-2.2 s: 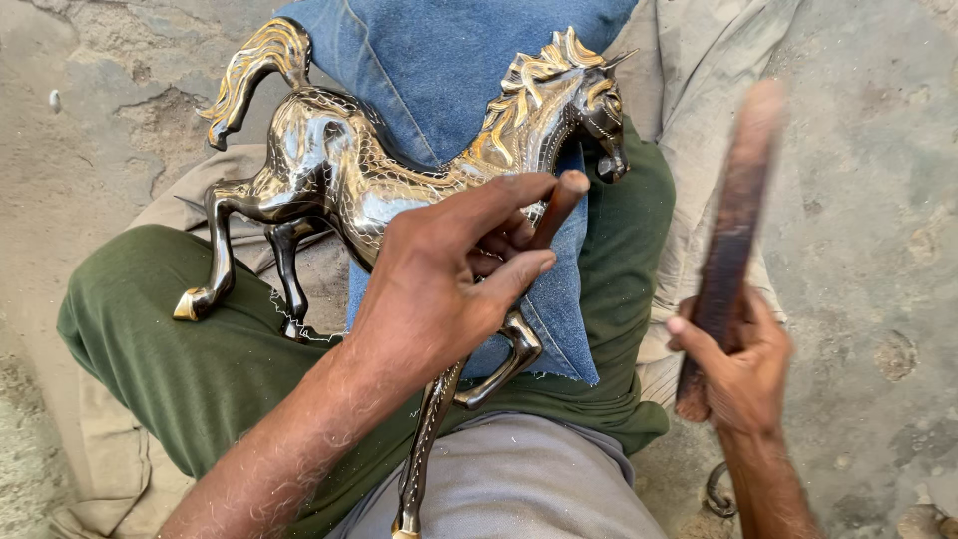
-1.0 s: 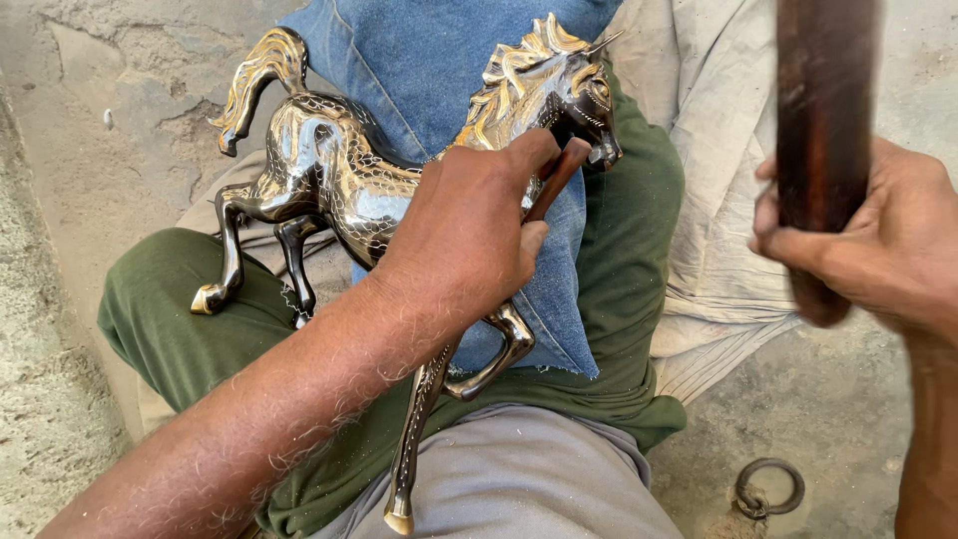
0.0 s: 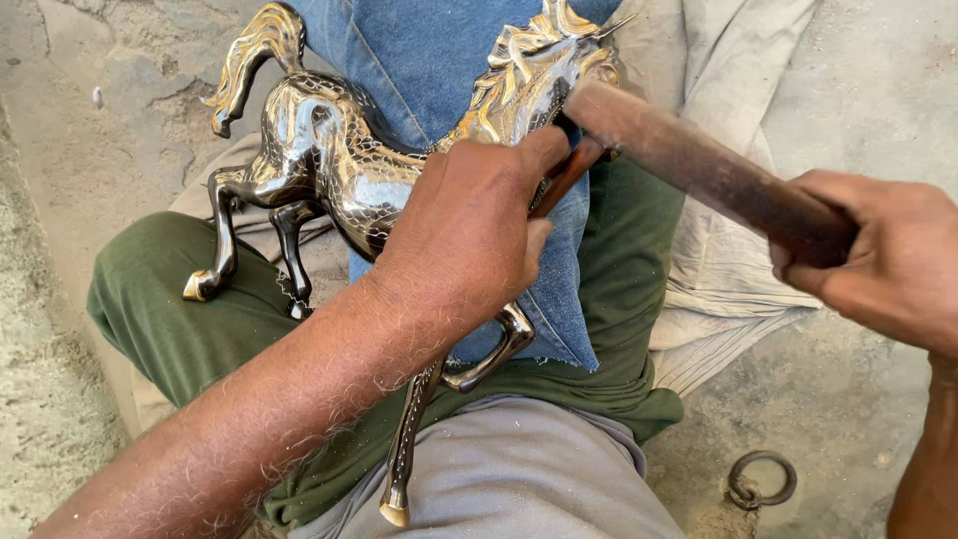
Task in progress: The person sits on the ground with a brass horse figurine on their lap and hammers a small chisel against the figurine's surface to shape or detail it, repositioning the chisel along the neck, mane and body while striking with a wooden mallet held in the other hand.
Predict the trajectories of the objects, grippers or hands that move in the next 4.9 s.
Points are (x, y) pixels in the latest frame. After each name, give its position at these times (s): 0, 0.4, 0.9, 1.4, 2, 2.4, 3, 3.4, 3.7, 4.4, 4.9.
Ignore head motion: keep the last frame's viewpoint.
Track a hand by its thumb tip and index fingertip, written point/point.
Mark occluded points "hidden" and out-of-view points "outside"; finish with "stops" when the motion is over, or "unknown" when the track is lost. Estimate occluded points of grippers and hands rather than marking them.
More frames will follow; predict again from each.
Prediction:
small brown chisel: (564, 178) (568, 173) (566, 180) (569, 181) (568, 194) (574, 194) (570, 190) (567, 196) stops
dark wooden mallet stick: (711, 172) (837, 144) (719, 168) (886, 160) (730, 178) (755, 176) (951, 111) (871, 127) (758, 175) (881, 109) outside
left hand: (545, 227)/(557, 158) (551, 225)/(561, 156) (547, 233)/(551, 167) (550, 227)/(580, 147) (551, 244)/(567, 161) (551, 246)/(588, 168) (557, 244)/(595, 152) (556, 252)/(569, 168) (555, 254)/(590, 170) (547, 249)/(552, 168) (549, 251)/(558, 165)
right hand: (772, 259)/(774, 219) (764, 244)/(784, 199) (783, 266)/(785, 233) (769, 238)/(811, 180) (799, 262)/(806, 225) (787, 259)/(799, 206) (811, 243)/(852, 193) (806, 249)/(823, 189) (826, 250)/(826, 214) (858, 242)/(873, 189) (856, 244)/(895, 200)

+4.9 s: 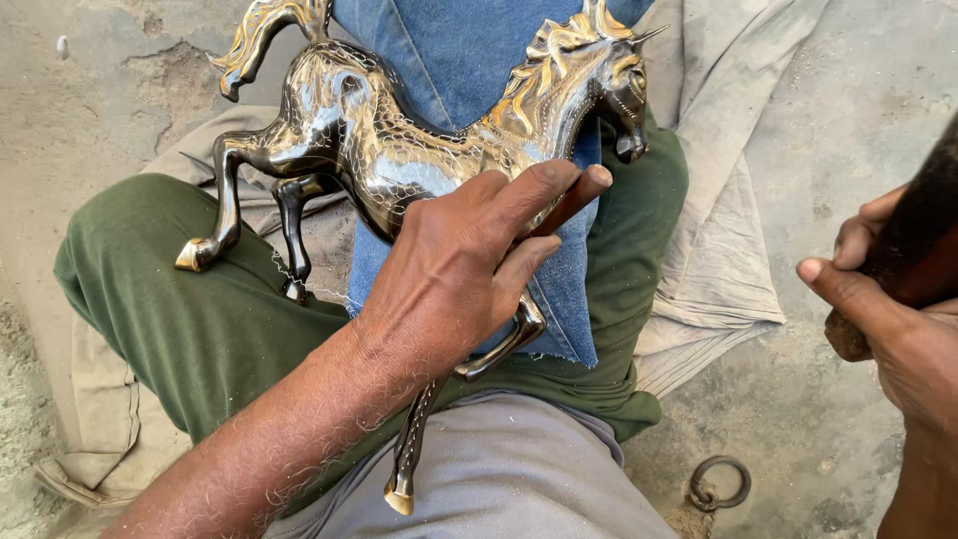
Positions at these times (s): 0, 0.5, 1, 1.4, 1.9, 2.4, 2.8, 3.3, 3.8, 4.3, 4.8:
small brown chisel: (570, 202) (564, 200) (479, 131) (576, 176) (580, 183) (586, 192) (589, 193) (582, 210) (585, 216) (592, 203) (591, 201)
dark wooden mallet stick: (910, 247) (872, 138) (800, 194) (892, 270) (802, 129) (770, 168) (857, 137) (756, 194) (797, 157) (866, 134) (896, 139)
left hand: (552, 250)/(571, 166) (551, 248)/(565, 174) (502, 194)/(483, 88) (561, 231)/(593, 144) (573, 230)/(586, 154) (575, 243)/(599, 158) (572, 245)/(594, 169) (570, 252)/(610, 181) (567, 261)/(610, 188) (574, 248)/(596, 184) (569, 249)/(594, 180)
right hand: (817, 268)/(854, 230) (844, 263)/(859, 241) (732, 288)/(758, 270) (781, 284)/(861, 228) (845, 214)/(865, 204) (856, 233)/(846, 200) (834, 256)/(845, 215) (828, 255)/(845, 232) (824, 252)/(838, 222) (829, 281)/(850, 233) (799, 274)/(825, 249)

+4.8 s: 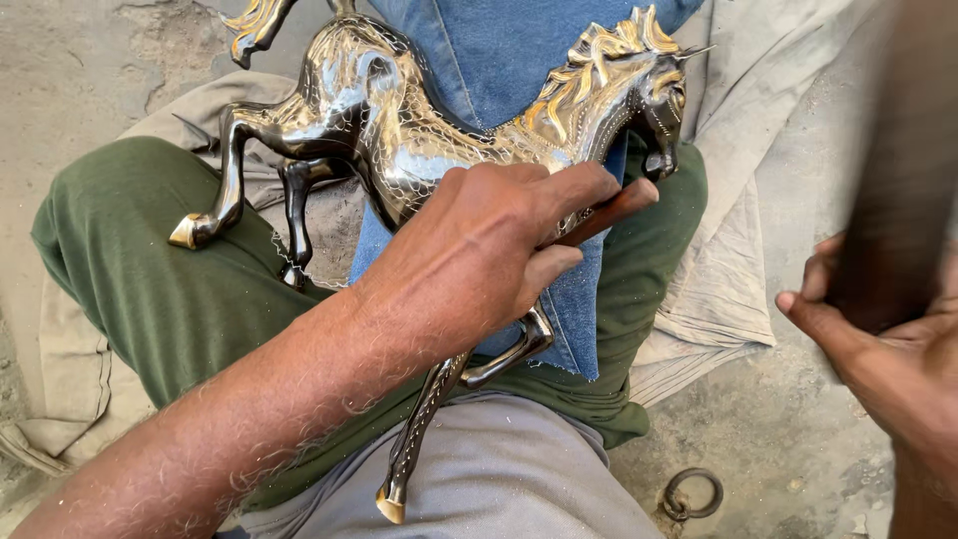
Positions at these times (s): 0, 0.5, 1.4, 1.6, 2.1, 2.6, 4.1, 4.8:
small brown chisel: (606, 214) (603, 215) (591, 229) (588, 224) (583, 237) (578, 237) (591, 136) (610, 146)
dark wooden mallet stick: (906, 180) (905, 250) (917, 296) (928, 293) (814, 218) (957, 332) (934, 162) (909, 142)
left hand: (578, 260)/(612, 194) (576, 262)/(618, 192) (563, 273)/(619, 201) (566, 272)/(599, 199) (564, 279)/(616, 211) (553, 278)/(600, 215) (581, 188)/(592, 107) (596, 196)/(627, 118)
right hand: (793, 302)/(823, 280) (808, 306)/(840, 267) (825, 302)/(858, 267) (825, 297)/(846, 303) (847, 305)/(875, 286) (872, 301)/(901, 305) (828, 250)/(842, 242) (798, 244)/(825, 195)

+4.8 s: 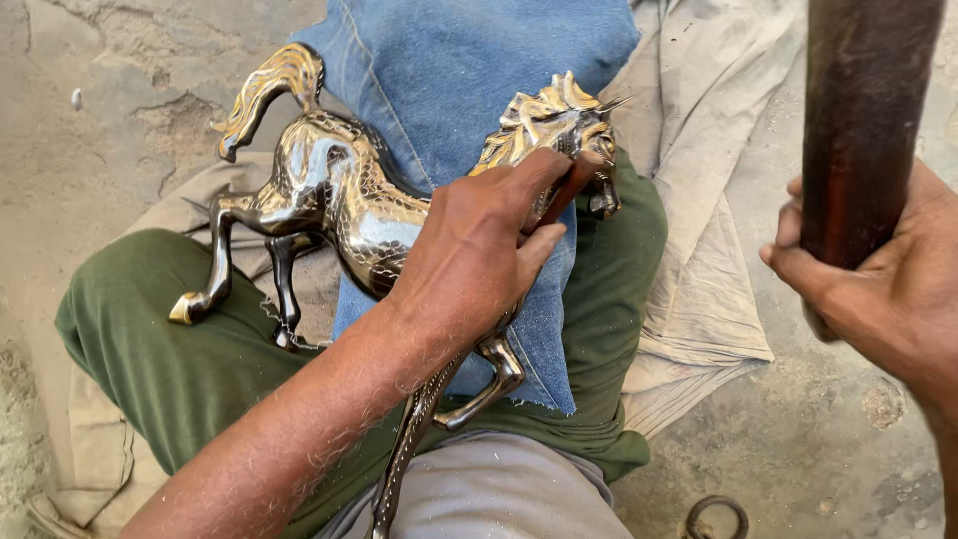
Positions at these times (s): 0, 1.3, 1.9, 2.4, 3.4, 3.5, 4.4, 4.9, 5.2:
small brown chisel: (569, 187) (574, 202) (568, 194) (566, 200) (569, 209) (565, 209) (559, 206) stops
dark wooden mallet stick: (864, 150) (763, 153) (814, 169) (711, 181) (888, 173) (724, 194) (882, 181) (811, 233) (881, 201)
left hand: (564, 234)/(580, 161) (564, 249)/(590, 180) (564, 239)/(572, 174) (560, 249)/(570, 180) (559, 255)/(568, 196) (556, 254)/(570, 191) (551, 255)/(559, 193) (544, 256)/(552, 195) (543, 261)/(567, 189)
right hand: (777, 256)/(794, 207) (770, 254)/(786, 213) (780, 280)/(786, 246) (778, 275)/(779, 233) (793, 264)/(815, 234) (789, 280)/(799, 256) (766, 274)/(795, 227) (775, 293)/(787, 251) (783, 268)/(820, 227)

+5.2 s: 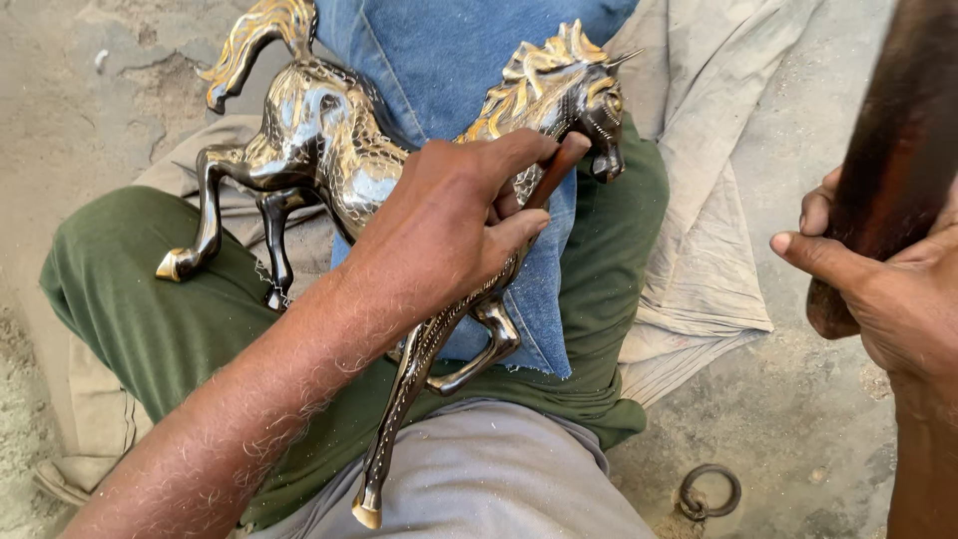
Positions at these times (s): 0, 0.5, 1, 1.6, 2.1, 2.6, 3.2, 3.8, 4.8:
brass horse figurine: (376, 183) (376, 183) (376, 183) (376, 183) (431, 185) (438, 159) (371, 177) (378, 195) (382, 192)
small brown chisel: (554, 172) (554, 177) (572, 184) (396, 198) (462, 275) (453, 253) (371, 228) (410, 306) outside
dark wooden mallet stick: (891, 165) (725, 172) (903, 157) (671, 320) hidden hidden hidden hidden hidden
left hand: (542, 225)/(568, 149) (540, 227)/(559, 157) (555, 230)/(567, 174) (411, 242)/(395, 198) (454, 300)/(474, 316) (457, 276)/(474, 296) (378, 242)/(380, 245) (400, 335)/(390, 311) outside/(403, 18)
right hand: (786, 237)/(827, 193) (786, 257)/(795, 219) (792, 246)/(845, 194) (632, 349)/(648, 327) (662, 301)/(671, 288) (569, 296)/(561, 263) (466, 302)/(457, 248) (460, 353)/(452, 304) (482, 360)/(472, 314)

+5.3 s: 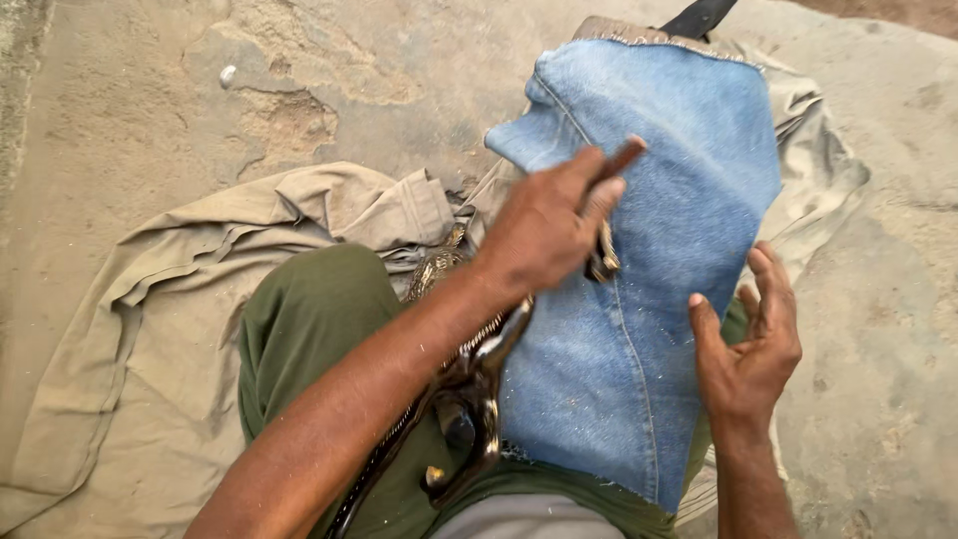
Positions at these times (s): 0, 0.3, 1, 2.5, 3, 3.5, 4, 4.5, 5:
brass horse figurine: (476, 341) (472, 371) (465, 309) (446, 357) (451, 339) (462, 314) (465, 327) (467, 350) (467, 350)
small brown chisel: (618, 162) (633, 196) (501, 152) (581, 174) (567, 168) (556, 142) (515, 175) (529, 214) (544, 224)
dark wooden mallet stick: hidden hidden hidden (738, 261) (672, 296) (711, 392) (839, 350) (763, 283) (752, 235)
blue denim cloth: (644, 262) (648, 261) (643, 262) (643, 262) (599, 274) (604, 278) (619, 278) stops
left hand: (616, 190)/(606, 188) (630, 218)/(615, 211) (518, 187)/(517, 167) (572, 204)/(563, 196) (568, 201)/(570, 188) (549, 169)/(555, 148) (528, 215)/(533, 177) (537, 249)/(535, 188) (544, 255)/(556, 197)
right hand: (695, 302)/(749, 253) (680, 302)/(724, 262) (774, 380)/(799, 361) (682, 308)/(703, 262) (633, 323)/(647, 269) (667, 404)/(681, 363) (737, 420)/(780, 341) (741, 379)/(774, 353) (736, 347)/(773, 286)

